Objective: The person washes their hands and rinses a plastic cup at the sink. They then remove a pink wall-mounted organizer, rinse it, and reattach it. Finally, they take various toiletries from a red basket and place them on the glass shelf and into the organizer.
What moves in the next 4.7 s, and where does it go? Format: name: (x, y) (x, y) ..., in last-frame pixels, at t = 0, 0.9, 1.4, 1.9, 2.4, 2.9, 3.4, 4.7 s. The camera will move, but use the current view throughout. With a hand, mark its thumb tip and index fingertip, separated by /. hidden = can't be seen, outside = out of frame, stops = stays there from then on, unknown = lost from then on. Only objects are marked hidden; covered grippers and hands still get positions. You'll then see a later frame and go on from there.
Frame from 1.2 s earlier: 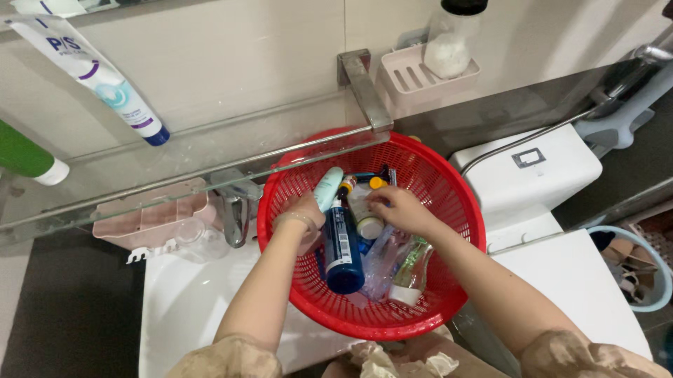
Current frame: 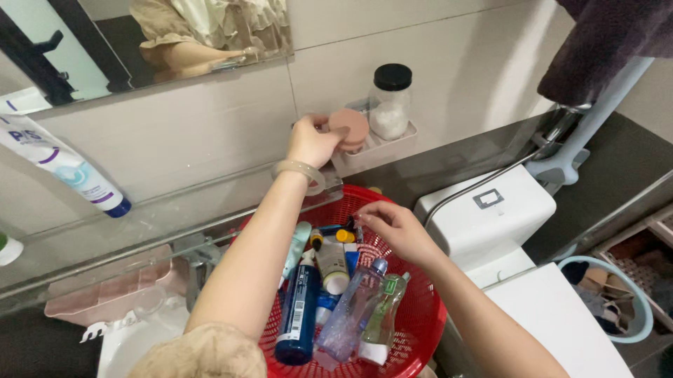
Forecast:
mint green tube with white cap: (296, 250) (296, 250) (289, 255) (201, 313) outside outside outside hidden
left hand: (346, 130)/(329, 122) (301, 266)/(292, 248) (300, 262)/(283, 249) (238, 325)/(243, 282) (42, 286)/(13, 263) outside outside outside
right hand: (366, 218)/(358, 215) (348, 245)/(343, 244) (324, 260)/(324, 256) (242, 277)/(240, 266) outside/(13, 161) (2, 197)/(19, 173) outside outside

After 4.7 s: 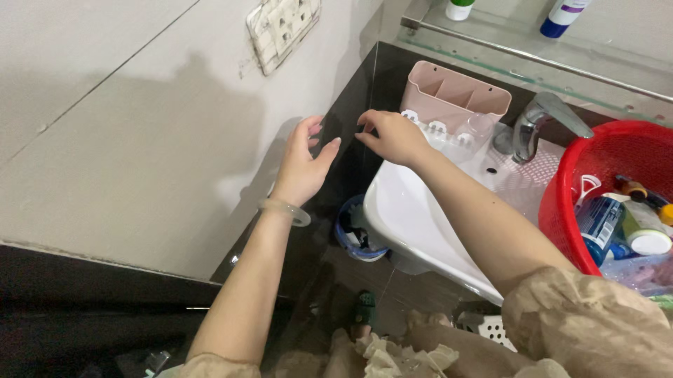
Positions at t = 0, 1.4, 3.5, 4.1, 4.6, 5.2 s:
dark blue pump bottle: (599, 226) (578, 259) outside outside outside outside
lime green tube with white cap: (643, 228) (643, 228) (643, 228) (643, 228) (649, 243) (668, 232)
left hand: (337, 143)/(318, 116) (604, 260)/(581, 225) (494, 209)/(488, 212) outside outside (663, 242)/outside
right hand: (361, 138)/(364, 125) (618, 261)/(599, 260) outside outside (641, 244)/(658, 229) outside

